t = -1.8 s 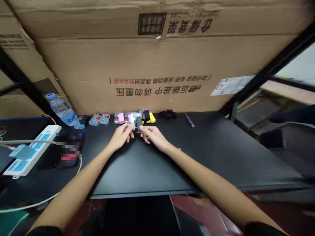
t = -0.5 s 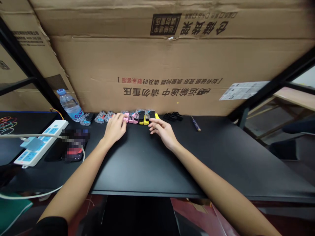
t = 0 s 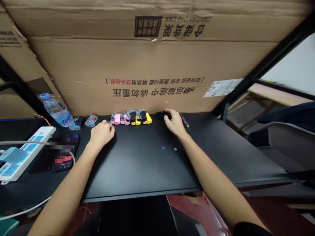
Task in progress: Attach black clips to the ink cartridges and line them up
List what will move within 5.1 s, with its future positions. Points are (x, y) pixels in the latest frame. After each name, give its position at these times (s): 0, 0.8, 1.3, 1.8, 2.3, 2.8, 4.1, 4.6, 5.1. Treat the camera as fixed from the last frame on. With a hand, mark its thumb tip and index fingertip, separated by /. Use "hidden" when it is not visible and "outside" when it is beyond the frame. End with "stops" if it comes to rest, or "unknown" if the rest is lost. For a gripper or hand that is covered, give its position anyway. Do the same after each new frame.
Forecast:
black plastic clip: (164, 115) (162, 117) (133, 136) (134, 137) (133, 137) (135, 137) (137, 138) (134, 133) (132, 135)
left hand: (112, 127)/(111, 131) (129, 131)/(131, 131) (133, 132)/(134, 127) (133, 133)/(134, 128) (133, 133)/(134, 128) (133, 131)/(135, 128) (134, 132)/(137, 127) (134, 136)/(135, 130) (134, 138)/(136, 134)
right hand: (165, 116)/(162, 111) (157, 121)/(161, 122) (146, 125)/(146, 125) (144, 134)/(143, 134) (145, 137)/(145, 136) (136, 135)/(136, 133) (134, 133)/(136, 137) (156, 123)/(156, 122) (152, 131)/(153, 131)

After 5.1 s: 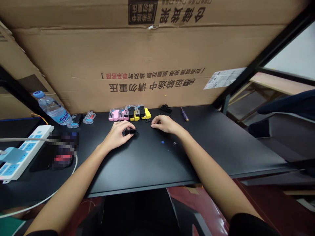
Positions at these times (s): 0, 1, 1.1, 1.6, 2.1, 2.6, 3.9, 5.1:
clear ink cartridge: (124, 131) (124, 131) (124, 131) (124, 131) (124, 131) (124, 131) (130, 121) hidden
black plastic clip: (131, 131) (133, 130) (133, 130) (135, 130) (139, 129) (142, 129) (139, 124) (138, 126)
left hand: (133, 134)/(135, 130) (135, 134)/(135, 128) (135, 134)/(135, 129) (135, 134)/(134, 128) (109, 116)/(106, 110) (109, 122)/(113, 118) (132, 123)/(129, 128) unknown
right hand: (151, 126)/(152, 126) (137, 129)/(136, 129) (138, 128)/(136, 129) (139, 127)/(135, 127) (141, 125)/(137, 124) (144, 120)/(139, 121) (137, 121)/(140, 128) (134, 125)/(135, 130)

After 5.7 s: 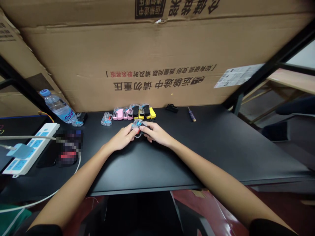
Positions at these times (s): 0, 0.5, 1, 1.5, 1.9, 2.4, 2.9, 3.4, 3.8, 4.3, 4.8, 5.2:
clear ink cartridge: (137, 126) (135, 118) (133, 114) (136, 114) (111, 105) (124, 110) (113, 106) (117, 111) (120, 109) stops
black plastic clip: (142, 127) (140, 120) (143, 118) (146, 117) (118, 106) (129, 113) (118, 110) (122, 113) (124, 111) stops
clear ink cartridge: (107, 119) (107, 119) (107, 119) (107, 119) (107, 119) (107, 119) (107, 119) (107, 119) (107, 119) (113, 129) (118, 136) (127, 135)
black plastic clip: (172, 108) (172, 108) (172, 108) (172, 108) (172, 108) (172, 108) (172, 108) (172, 108) (172, 108) (172, 108) (170, 110) (168, 114)
left hand: (139, 128)/(137, 132) (135, 124)/(133, 129) (134, 122)/(129, 129) (134, 121)/(131, 128) (114, 109)/(112, 120) (123, 114)/(120, 123) (115, 112)/(113, 122) (118, 112)/(117, 122) (118, 112)/(118, 122) (113, 119)/(111, 117) (121, 125)/(117, 132) (127, 128)/(126, 130)
right hand: (138, 126)/(139, 131) (142, 120)/(142, 124) (142, 119)/(143, 126) (145, 116)/(145, 123) (150, 112)/(146, 116) (141, 120)/(140, 125) (138, 126)/(138, 132) (138, 125)/(136, 135) (137, 125)/(135, 136) (160, 112)/(157, 108) (168, 113)/(166, 110) (166, 116)/(164, 112)

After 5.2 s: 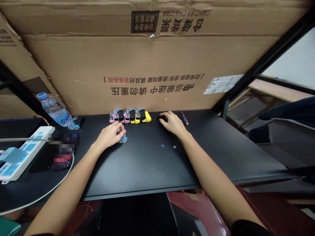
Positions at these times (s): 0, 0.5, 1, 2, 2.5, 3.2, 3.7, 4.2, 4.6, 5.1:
black plastic clip: (163, 118) (146, 126) (131, 132) (131, 136) (131, 132) (133, 135) (131, 130) (133, 134) stops
left hand: (124, 131)/(122, 133) (130, 128)/(129, 128) (132, 137)/(131, 132) (132, 136)/(132, 134) (132, 133)/(131, 123) (133, 133)/(129, 135) (130, 134)/(129, 134) (131, 136)/(130, 136) stops
right hand: (161, 120)/(159, 116) (144, 122)/(144, 123) (145, 124)/(144, 127) (143, 131)/(142, 130) (137, 129)/(137, 128) (133, 132)/(135, 134) (151, 121)/(150, 125) (142, 132)/(137, 131) (139, 132)/(136, 132) (137, 127)/(135, 127)

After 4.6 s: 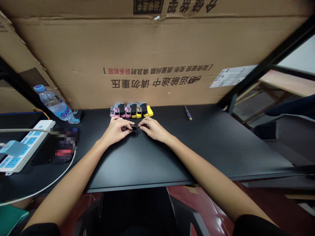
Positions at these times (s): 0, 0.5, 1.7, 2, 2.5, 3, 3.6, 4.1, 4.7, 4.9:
clear ink cartridge: (124, 128) (124, 128) (124, 128) (124, 128) (127, 129) (129, 129) (128, 122) (132, 124) (132, 122) (131, 121)
black plastic clip: (134, 129) (135, 127) (135, 128) (139, 130) (140, 129) (145, 124) (143, 124) (139, 124) stops
left hand: (132, 130)/(131, 131) (131, 130)/(131, 131) (134, 131)/(131, 131) (127, 118)/(124, 122) (124, 124)/(129, 123) (131, 133)/(129, 128) (131, 124)/(126, 126) (134, 124)/(130, 127) (135, 121)/(132, 125) (131, 118)/(131, 122)
right hand: (141, 127)/(137, 127) (138, 122)/(136, 122) (138, 126)/(135, 126) (141, 121)/(141, 126) (139, 134)/(138, 124) (142, 127)/(139, 120) (138, 127)/(138, 125) (137, 121)/(141, 129) (136, 122)/(140, 129) (137, 123)/(139, 130)

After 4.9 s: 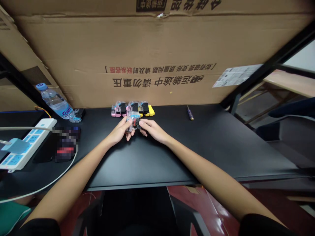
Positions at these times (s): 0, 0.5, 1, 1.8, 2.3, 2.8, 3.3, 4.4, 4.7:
clear ink cartridge: (132, 121) (132, 120) (133, 123) (132, 130) (130, 125) (132, 127) (132, 128) (131, 116) (132, 118)
left hand: (133, 117)/(132, 122) (136, 121)/(136, 121) (136, 124)/(136, 124) (135, 121)/(132, 127) (131, 115)/(132, 121) (134, 119)/(132, 123) (136, 120)/(132, 124) (133, 120)/(131, 118) (134, 123)/(132, 122)
right hand: (139, 122)/(140, 130) (138, 120)/(136, 124) (137, 121)/(136, 125) (136, 125)/(137, 131) (140, 119)/(141, 126) (136, 122)/(136, 128) (136, 123)/(137, 129) (140, 119)/(139, 120) (138, 122)/(138, 123)

